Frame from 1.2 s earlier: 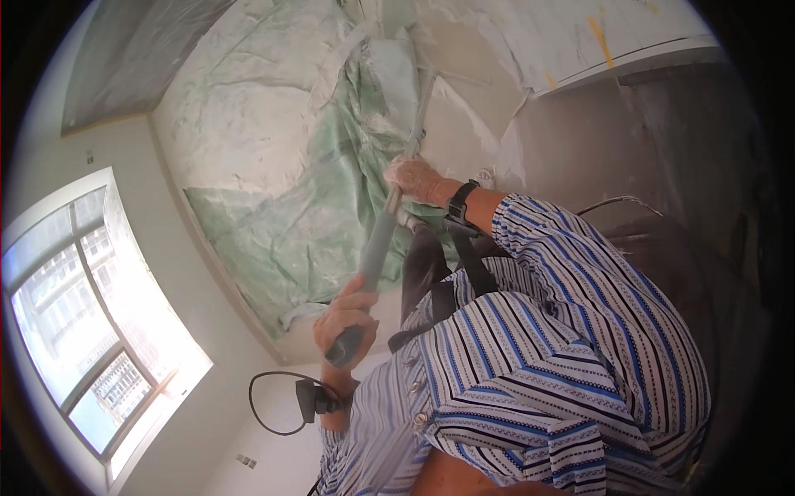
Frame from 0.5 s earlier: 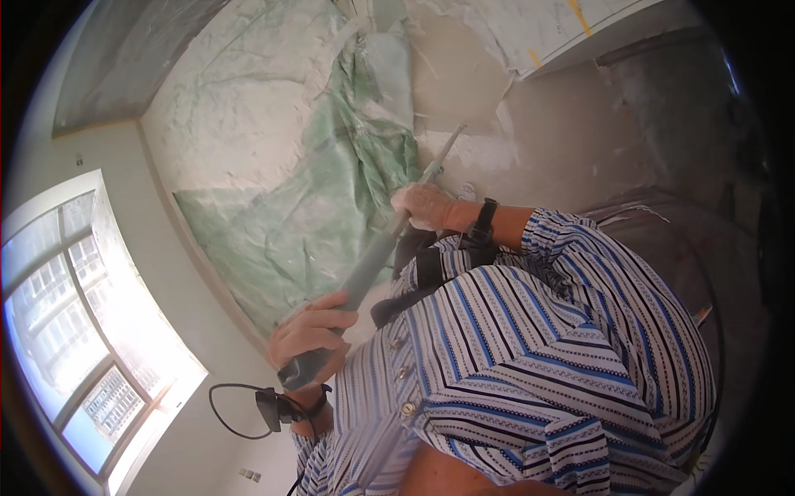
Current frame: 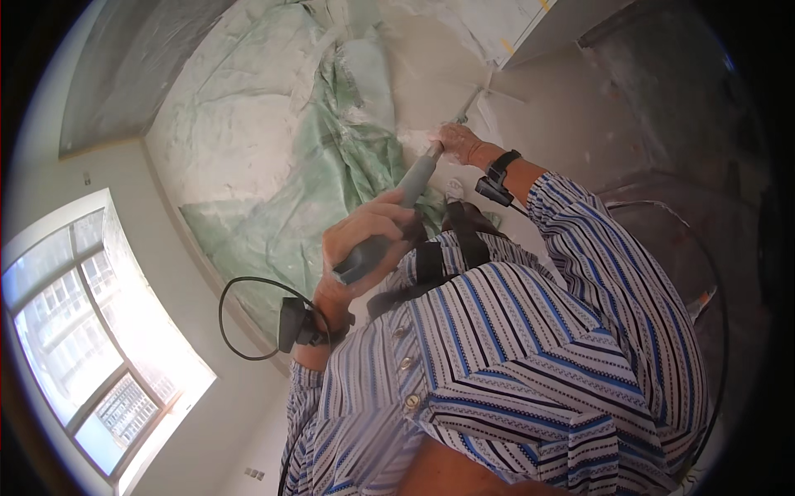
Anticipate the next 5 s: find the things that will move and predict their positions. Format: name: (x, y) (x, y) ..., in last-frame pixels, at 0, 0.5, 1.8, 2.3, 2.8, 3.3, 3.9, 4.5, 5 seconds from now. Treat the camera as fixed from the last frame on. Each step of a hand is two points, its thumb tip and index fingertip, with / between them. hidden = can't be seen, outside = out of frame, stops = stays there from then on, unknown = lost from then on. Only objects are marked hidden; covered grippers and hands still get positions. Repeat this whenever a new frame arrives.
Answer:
long-handled floor squeegee with gray-green grip: (443, 141) (409, 225) (314, 483) hidden hidden hidden hidden hidden hidden
left hand: (397, 245)/(392, 239) (336, 355)/(323, 354) outside (42, 246)/(48, 230) (65, 110)/(82, 107) (128, 96)/(140, 92) (192, 205)/(203, 203) (253, 140)/(261, 139) (295, 94)/(297, 97)
right hand: (441, 148)/(437, 145) (411, 219)/(408, 219) (353, 383)/(348, 379) unknown

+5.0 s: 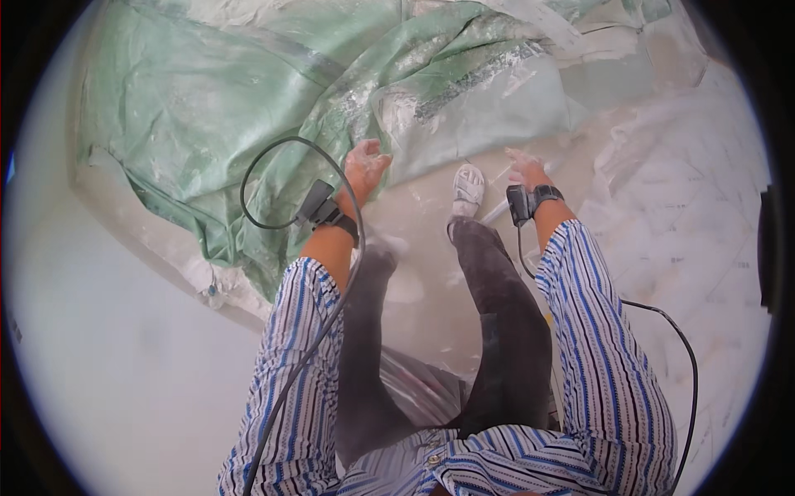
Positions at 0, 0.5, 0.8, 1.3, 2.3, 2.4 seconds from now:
dusty green plastic sheet: (292, 62) (338, 56) (414, 21) (508, 105) hidden hidden
left hand: (387, 154)/(377, 142) (454, 183)/(440, 134) (516, 186)/(515, 176) (615, 372)/(617, 367) (685, 434)/(694, 411) (684, 438)/(693, 415)
right hand: (503, 167)/(505, 151) (522, 126)/(522, 117) (578, 178)/(585, 161) (640, 340)/(648, 322) (713, 433)/(717, 415) unknown

